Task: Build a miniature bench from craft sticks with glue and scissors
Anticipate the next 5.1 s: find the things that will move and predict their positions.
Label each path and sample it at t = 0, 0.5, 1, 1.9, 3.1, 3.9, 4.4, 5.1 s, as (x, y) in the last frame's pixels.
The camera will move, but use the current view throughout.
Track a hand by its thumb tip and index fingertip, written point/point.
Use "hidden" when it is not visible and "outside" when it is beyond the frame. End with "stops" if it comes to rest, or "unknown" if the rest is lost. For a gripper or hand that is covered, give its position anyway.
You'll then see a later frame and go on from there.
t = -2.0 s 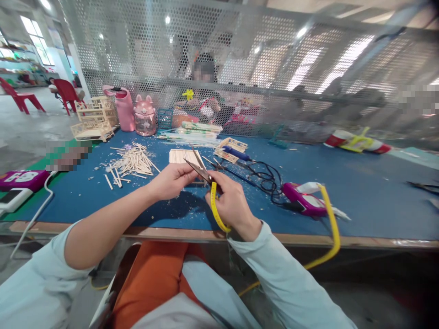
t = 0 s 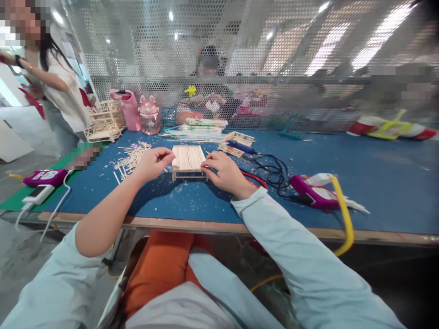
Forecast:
thin wooden craft stick: (188, 169) (189, 170) (190, 169) (198, 169) (188, 169) stops
left hand: (174, 157)/(174, 159) (178, 170)/(178, 171) (179, 169)/(178, 170) (194, 170)/(197, 172) (172, 167)/(174, 165) (174, 168)/(175, 169) stops
right hand: (203, 168)/(200, 170) (201, 169)/(199, 171) (201, 168)/(199, 170) (197, 168)/(200, 154) (203, 170)/(203, 172) (208, 170)/(206, 172) stops

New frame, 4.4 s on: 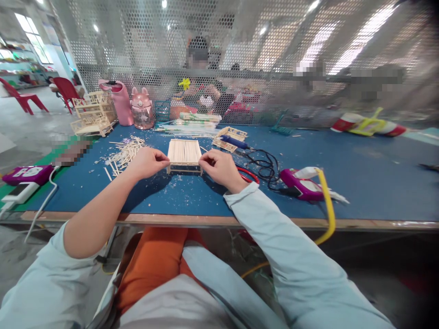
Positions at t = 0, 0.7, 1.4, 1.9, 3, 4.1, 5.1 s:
blue hot glue gun: (235, 142) (235, 142) (235, 142) (235, 142) (235, 142) (233, 140) (234, 159)
thin wooden craft stick: (185, 164) (185, 164) (184, 163) (184, 163) (168, 147) (163, 142) (162, 145)
left hand: (168, 163)/(170, 164) (168, 162)/(171, 164) (155, 157)/(162, 156) (160, 161)/(168, 161) (169, 149)/(171, 140) (177, 152)/(168, 154) (172, 155)/(164, 163)
right hand: (202, 161)/(200, 165) (199, 163)/(202, 167) (198, 163)/(201, 167) (198, 163)/(202, 167) (198, 163)/(199, 165) (228, 146)/(231, 141) (233, 167)/(229, 166)

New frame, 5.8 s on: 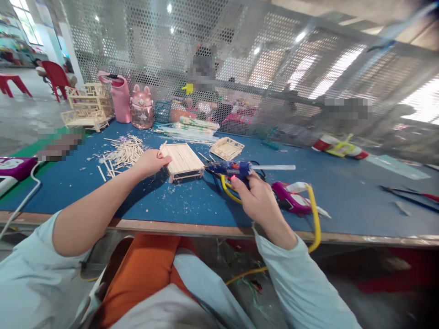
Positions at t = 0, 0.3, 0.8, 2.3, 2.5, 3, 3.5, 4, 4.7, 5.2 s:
blue hot glue gun: (233, 169) (227, 170) (204, 173) (230, 170) (228, 170) (219, 171) (233, 171) (229, 171) (239, 143) (235, 154)
thin wooden craft stick: (163, 148) (163, 147) (162, 147) (163, 146) (164, 146) (164, 147) (164, 147) (163, 147) (165, 154) (173, 140)
left hand: (171, 159)/(160, 165) (170, 159)/(160, 165) (170, 159)/(159, 164) (170, 160)/(158, 162) (170, 160)/(158, 162) (170, 160)/(158, 163) (170, 159)/(159, 163) (170, 159)/(158, 162) (172, 159)/(163, 160) (167, 145)/(172, 149)
right hand: (233, 176)/(229, 174) (226, 178)/(221, 181) (206, 181)/(202, 183) (228, 177)/(223, 177) (225, 178)/(221, 179) (218, 180)/(214, 183) (229, 178)/(225, 175) (228, 177)/(224, 175) (239, 148)/(240, 141) (237, 137)/(233, 131)

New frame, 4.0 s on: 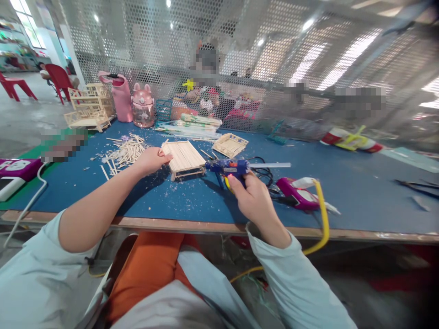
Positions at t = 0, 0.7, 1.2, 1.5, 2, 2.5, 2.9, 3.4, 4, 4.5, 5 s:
blue hot glue gun: (231, 167) (242, 139) (237, 150) stops
thin wooden craft stick: (165, 145) (167, 152) (174, 138) (194, 158) (186, 163) stops
left hand: (172, 157)/(160, 161) (173, 157)/(164, 159) (168, 143)/(173, 147) (189, 163)/(193, 162) (169, 150)/(167, 152) (174, 161)/(172, 163) (171, 159)/(168, 160) (166, 155)/(163, 159) (166, 160)/(165, 163) (168, 160)/(165, 165) (169, 162)/(167, 167)
right hand: (230, 174)/(227, 172) (242, 144)/(243, 137) (239, 133)/(235, 127) (201, 162)/(194, 160) (202, 160)/(199, 163) (202, 161)/(198, 161) (212, 172)/(205, 155) (204, 169)/(204, 170) stops

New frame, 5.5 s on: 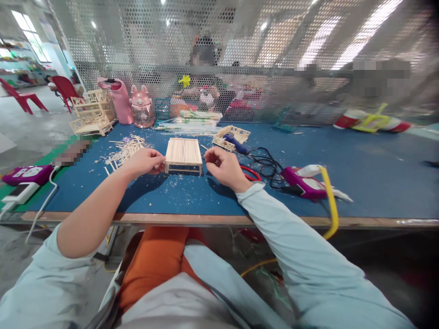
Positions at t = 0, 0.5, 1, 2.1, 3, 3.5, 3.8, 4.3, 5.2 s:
miniature craft-stick bench: (184, 154) (184, 154) (184, 154) (185, 148) (184, 153) (194, 170) (195, 170) (196, 172) (194, 167)
thin wooden craft stick: (184, 163) (184, 163) (184, 163) (184, 152) (196, 159) (201, 179) (202, 180) (203, 182) (198, 177)
left hand: (167, 160)/(165, 163) (167, 160)/(166, 164) (167, 160)/(165, 164) (168, 160)/(164, 151) (157, 154)/(157, 136) (158, 152)/(162, 151) (191, 140)/(194, 141) (206, 150)/(208, 153) (202, 150)/(208, 153)
right hand: (210, 165)/(205, 160) (205, 165)/(200, 166) (203, 163)/(200, 166) (198, 160)/(203, 166) (208, 164)/(202, 162) (219, 158)/(212, 155) (218, 163)/(218, 161) (218, 179)/(218, 180) (212, 183)/(221, 184)

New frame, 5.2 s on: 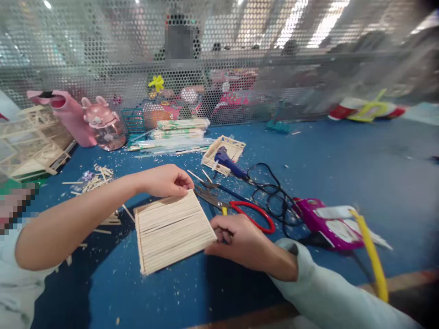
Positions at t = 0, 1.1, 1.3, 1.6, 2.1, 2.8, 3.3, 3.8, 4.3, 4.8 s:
miniature craft-stick bench: (174, 230) (172, 218) (170, 217) (170, 217) (170, 217) (170, 217) (166, 216) (162, 216) stops
thin wooden craft stick: (180, 257) (178, 241) (174, 239) (174, 239) (174, 239) (174, 239) (168, 238) (162, 240) stops
thin wooden craft stick: hidden (117, 175) (113, 180) (116, 180) (119, 185) (127, 183) (147, 186) (127, 195) stops
left hand: (185, 195)/(193, 198) (119, 201)/(126, 203) (111, 203)/(124, 204) (118, 202)/(121, 202) (105, 194)/(113, 177) (126, 199)/(127, 189) (132, 206)/(136, 190) (98, 192)/(92, 197) (93, 188)/(93, 198) (98, 179)/(105, 187)
right hand: (203, 250)/(215, 243) (210, 222)/(209, 227) (210, 219)/(208, 220) (209, 218)/(207, 218) (209, 220)/(207, 219) (208, 220)/(204, 218) (192, 229)/(185, 217) (185, 231)/(188, 231) (185, 236)/(190, 233) (182, 235)/(183, 228)

